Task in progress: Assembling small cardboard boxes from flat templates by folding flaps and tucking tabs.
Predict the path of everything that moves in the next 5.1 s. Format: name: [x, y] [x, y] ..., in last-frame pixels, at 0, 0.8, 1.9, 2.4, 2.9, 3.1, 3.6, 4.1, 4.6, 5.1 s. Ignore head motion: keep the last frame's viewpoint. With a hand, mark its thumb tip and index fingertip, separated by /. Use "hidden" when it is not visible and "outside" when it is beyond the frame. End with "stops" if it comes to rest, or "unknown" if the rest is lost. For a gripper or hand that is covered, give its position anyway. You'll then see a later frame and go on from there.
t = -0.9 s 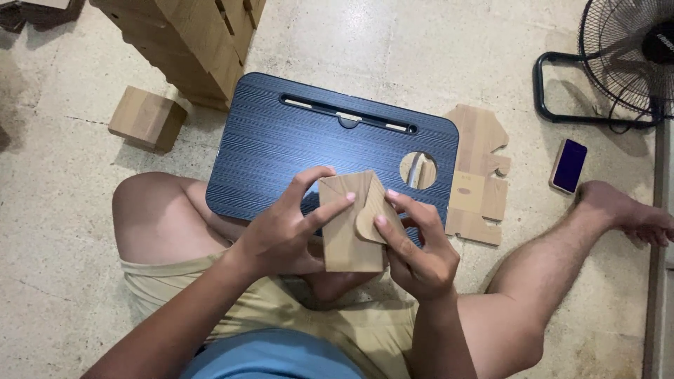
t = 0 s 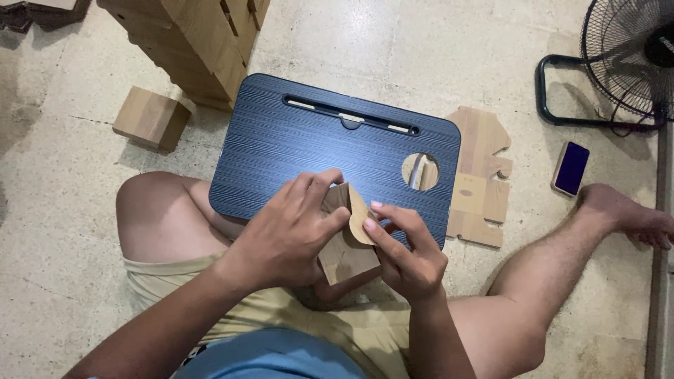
small brown cardboard box: [348, 234] [348, 231] [333, 229] [265, 205] [107, 100] [120, 103] [146, 112] stops
left hand: [325, 256]/[354, 210] [360, 273]/[343, 210] [325, 280]/[329, 210] [261, 275]/[226, 181] [173, 195]/[154, 193] [166, 190]/[148, 191] [177, 199]/[176, 191] [327, 226]/[321, 228] [371, 216]/[368, 213] [377, 213]/[371, 209]
right hand: [368, 231]/[360, 225] [379, 260]/[377, 214] [365, 279]/[349, 214] [289, 254]/[293, 198] [120, 136]/[128, 98] [132, 131]/[133, 100] [150, 139]/[142, 109] [482, 198]/[488, 191] [471, 209]/[508, 212] [471, 206]/[506, 209]

